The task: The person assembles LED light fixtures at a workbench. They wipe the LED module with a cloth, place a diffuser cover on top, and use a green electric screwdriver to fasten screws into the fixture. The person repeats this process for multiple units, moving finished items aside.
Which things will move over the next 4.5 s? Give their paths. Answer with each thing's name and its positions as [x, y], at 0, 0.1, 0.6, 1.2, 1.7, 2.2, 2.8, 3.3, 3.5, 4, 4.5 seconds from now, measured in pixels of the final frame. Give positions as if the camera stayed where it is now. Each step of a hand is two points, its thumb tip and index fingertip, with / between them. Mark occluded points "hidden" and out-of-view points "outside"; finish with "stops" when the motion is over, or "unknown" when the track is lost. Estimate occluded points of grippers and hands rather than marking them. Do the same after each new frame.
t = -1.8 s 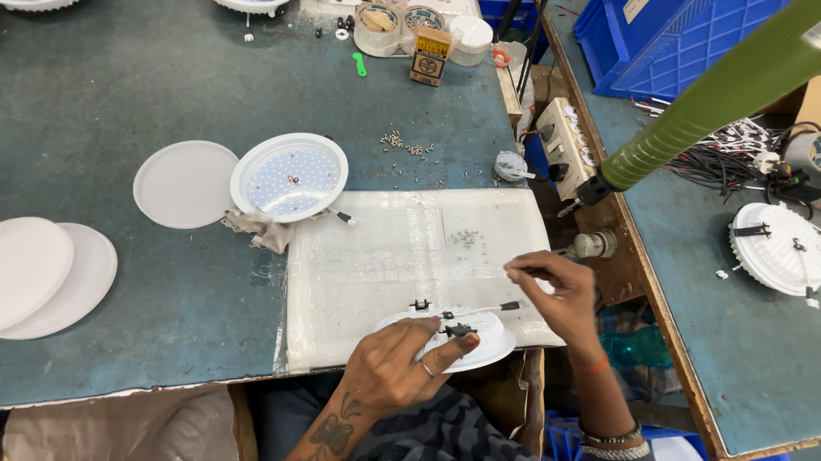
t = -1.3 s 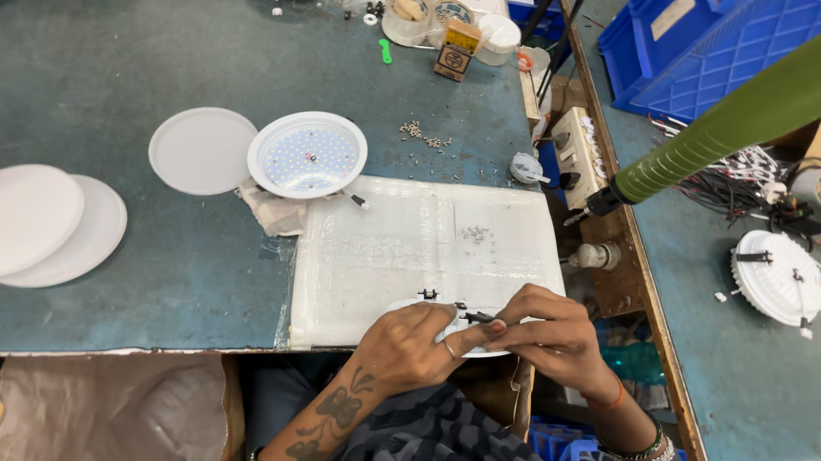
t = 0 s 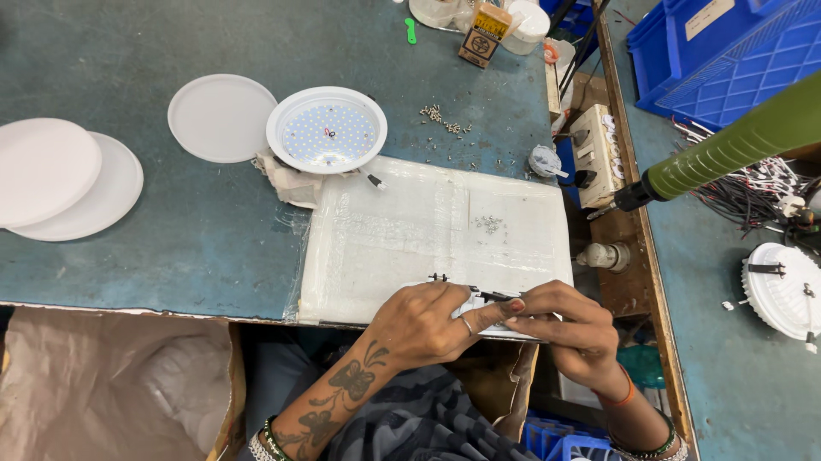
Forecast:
white round LED fixture with diffuser cover: [470, 311] [477, 309] [484, 312] [482, 309] [479, 309] [476, 305] [472, 303] [473, 298] [475, 295] [487, 300] [494, 293]
green electric screwdriver: [738, 143] [738, 143] [795, 150] [813, 276] [797, 248] [789, 248] [755, 253] [747, 321] [757, 322] outside outside
left hand: [485, 319]/[518, 299] [486, 318]/[522, 301] [489, 335]/[520, 300] [494, 328]/[526, 297] [489, 327]/[523, 297] [488, 324]/[522, 293] [488, 317]/[521, 291] [489, 312]/[524, 282] [489, 313]/[523, 279] [496, 316]/[515, 266] [500, 321]/[529, 255]
right hand: [550, 337]/[514, 324] [578, 304]/[563, 294] outside/[781, 149] outside outside/[777, 234] outside/[767, 234] outside/[746, 234] outside/[731, 282] outside/[763, 281] [513, 291]/[501, 262] [515, 268]/[509, 247]

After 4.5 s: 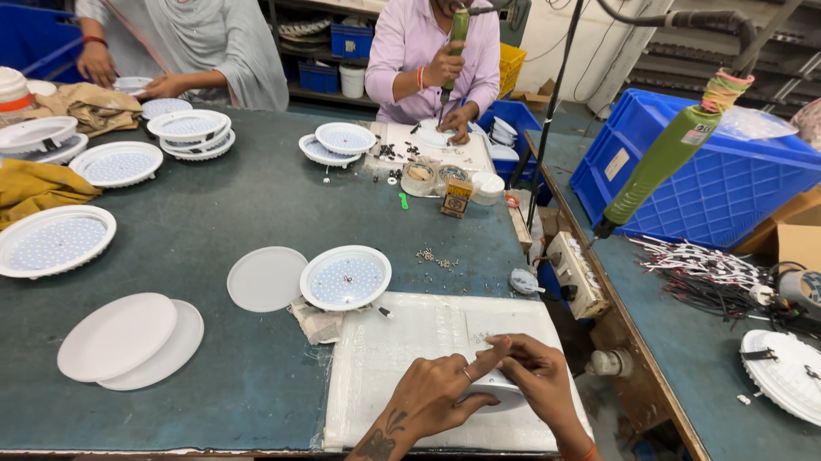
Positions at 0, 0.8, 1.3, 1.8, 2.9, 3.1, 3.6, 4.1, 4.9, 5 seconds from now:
white round LED fixture with diffuser cover: [485, 382] [436, 374] [469, 406] [472, 402] [472, 390] [473, 375] stops
green electric screwdriver: [658, 164] [658, 164] [658, 164] [658, 164] [658, 164] [658, 164] [658, 164] [658, 164] [662, 264] [666, 250]
left hand: [494, 406]/[502, 341] [397, 376]/[354, 343] [479, 429]/[481, 352] [482, 414]/[486, 361] [471, 403]/[473, 362] [470, 389]/[456, 346] [487, 399]/[480, 350] [482, 395]/[476, 346] stops
right hand: [500, 358]/[493, 341] [470, 394]/[477, 359] [500, 435]/[484, 377] [495, 406]/[488, 382] [481, 361]/[474, 367] [529, 374]/[523, 362] [518, 347]/[515, 344] [559, 336]/[563, 327] [533, 379]/[526, 364] [537, 374]/[534, 351]

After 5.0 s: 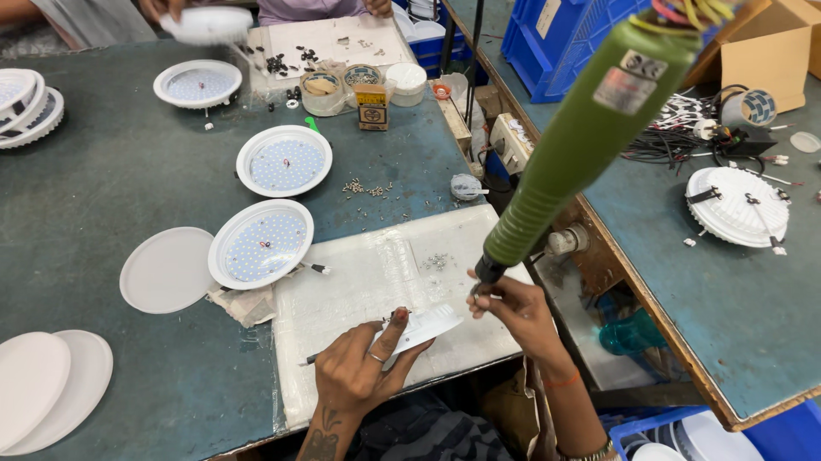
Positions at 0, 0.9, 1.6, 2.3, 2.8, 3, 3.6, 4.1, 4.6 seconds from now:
white round LED fixture with diffuser cover: [408, 333] [407, 329] [408, 325] [409, 326] [410, 329] [411, 329] [415, 335] [422, 335] [422, 343]
green electric screwdriver: [580, 141] [611, 128] [629, 153] [610, 154] [607, 144] [612, 142] [626, 133] [535, 88] [535, 88]
left hand: [421, 344]/[400, 304] [417, 342]/[395, 302] [414, 336]/[396, 296] [414, 341]/[398, 302] [414, 342]/[399, 304] [414, 343]/[401, 305] [423, 346]/[411, 310] [444, 352]/[432, 313] [430, 356]/[425, 324]
right hand: [478, 301]/[471, 276] [513, 276]/[507, 258] [521, 302]/[512, 283] [520, 291]/[513, 275] [531, 284]/[524, 270] [539, 283]/[530, 268] [537, 279]/[533, 252] [475, 325]/[464, 311] [469, 330]/[457, 312]

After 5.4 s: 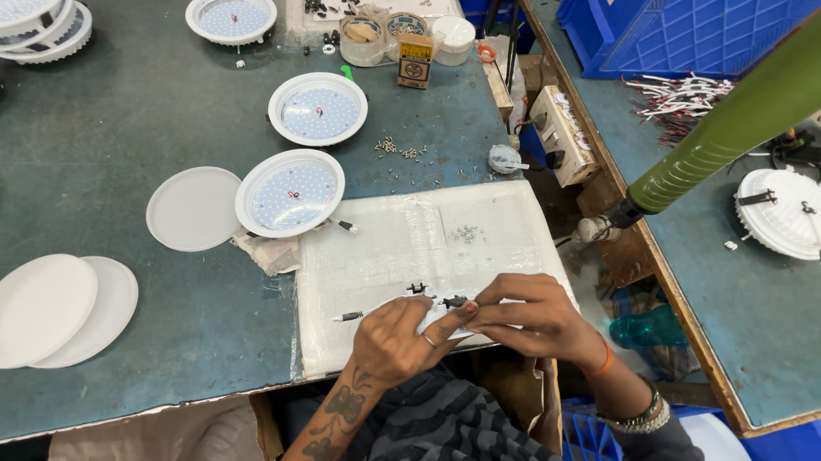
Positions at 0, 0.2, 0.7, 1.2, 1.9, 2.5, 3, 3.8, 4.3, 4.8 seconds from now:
white round LED fixture with diffuser cover: [446, 320] [442, 316] [425, 317] [424, 316] [425, 314] [425, 310] [430, 312] [430, 307] [430, 307] [422, 310]
green electric screwdriver: [731, 122] [731, 122] [731, 122] [731, 122] [731, 122] [661, 109] [680, 149] [674, 146] [663, 155] [676, 227]
left hand: [465, 332]/[473, 300] [464, 336]/[469, 301] [455, 334]/[460, 297] [451, 338]/[457, 301] [452, 332]/[448, 292] [455, 326]/[449, 284] [463, 322]/[463, 285] stops
right hand: [477, 328]/[473, 316] [473, 326]/[468, 314] [463, 327]/[452, 319] [488, 323]/[455, 328] [736, 176]/[733, 140] [755, 119]/[607, 168] [783, 182]/[589, 208] [761, 198]/[577, 211] [756, 200]/[573, 219] [783, 249]/[584, 250]

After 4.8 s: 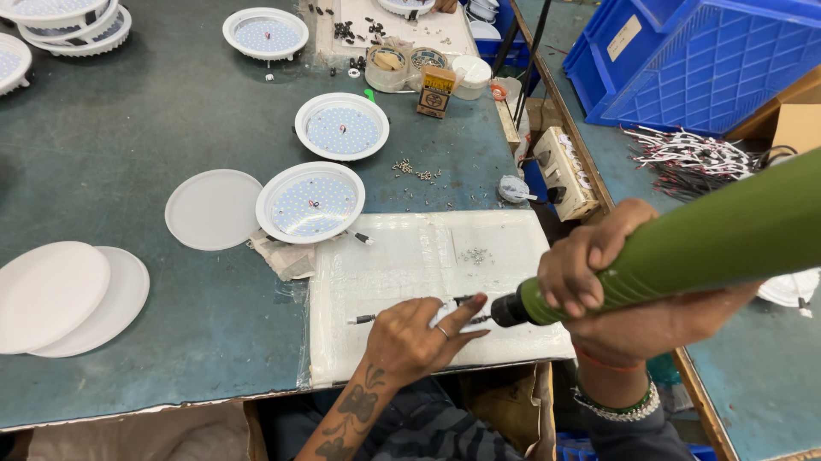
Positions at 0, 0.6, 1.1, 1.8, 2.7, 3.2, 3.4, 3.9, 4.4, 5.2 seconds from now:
white round LED fixture with diffuser cover: [443, 318] [451, 318] [462, 326] [465, 334] [788, 342] outside outside hidden hidden hidden
green electric screwdriver: [699, 243] [708, 261] [752, 166] [787, 135] stops
white round fixture with exposed LEDs: [310, 202] [310, 202] [310, 202] [310, 202] [310, 202] [310, 202] [310, 202] [310, 202] [310, 203] [412, 289]
dirty white wiping cloth: [286, 257] [286, 257] [286, 257] [286, 257] [286, 257] [286, 257] [286, 257] [286, 257] [310, 264] [352, 275]
left hand: [481, 333]/[483, 293] [484, 331]/[491, 295] [484, 340]/[495, 306] [460, 340]/[454, 300] unknown
right hand: [783, 271]/[611, 264] [785, 282]/[626, 270] [783, 218]/[665, 214] [471, 353]/[468, 306] outside outside outside [647, 299]/[643, 297] [455, 292]/[449, 284] [463, 285]/[468, 263]

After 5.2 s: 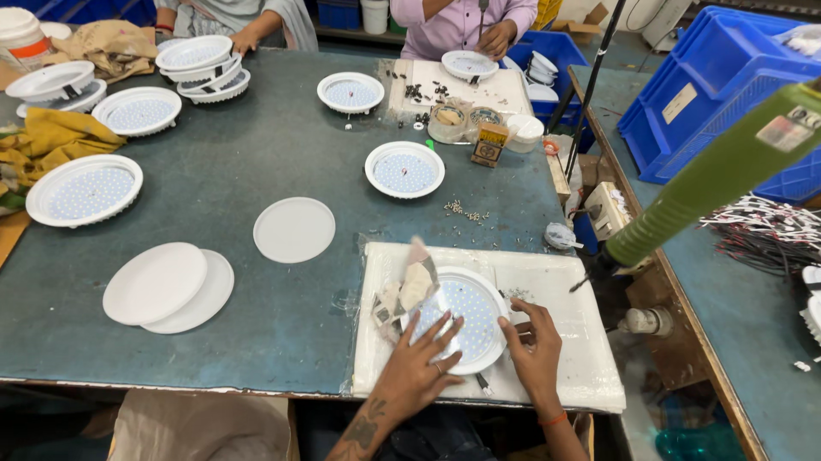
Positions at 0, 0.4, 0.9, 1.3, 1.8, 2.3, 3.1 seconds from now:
dirty white wiping cloth: [403, 295] [400, 289] [389, 348] [384, 357] [464, 323] [456, 361] [415, 401]
left hand: [454, 374]/[457, 348] [401, 311]/[400, 291] [377, 315]/[382, 295] [397, 358]/[396, 313] [349, 394]/[336, 330] [336, 403]/[352, 326] [335, 364]/[390, 317]
right hand: [505, 321]/[511, 300] [507, 330]/[512, 300] [401, 362]/[384, 313] [397, 340]/[393, 298] [437, 287]/[430, 282] [463, 331]/[452, 312] [436, 394]/[414, 372]

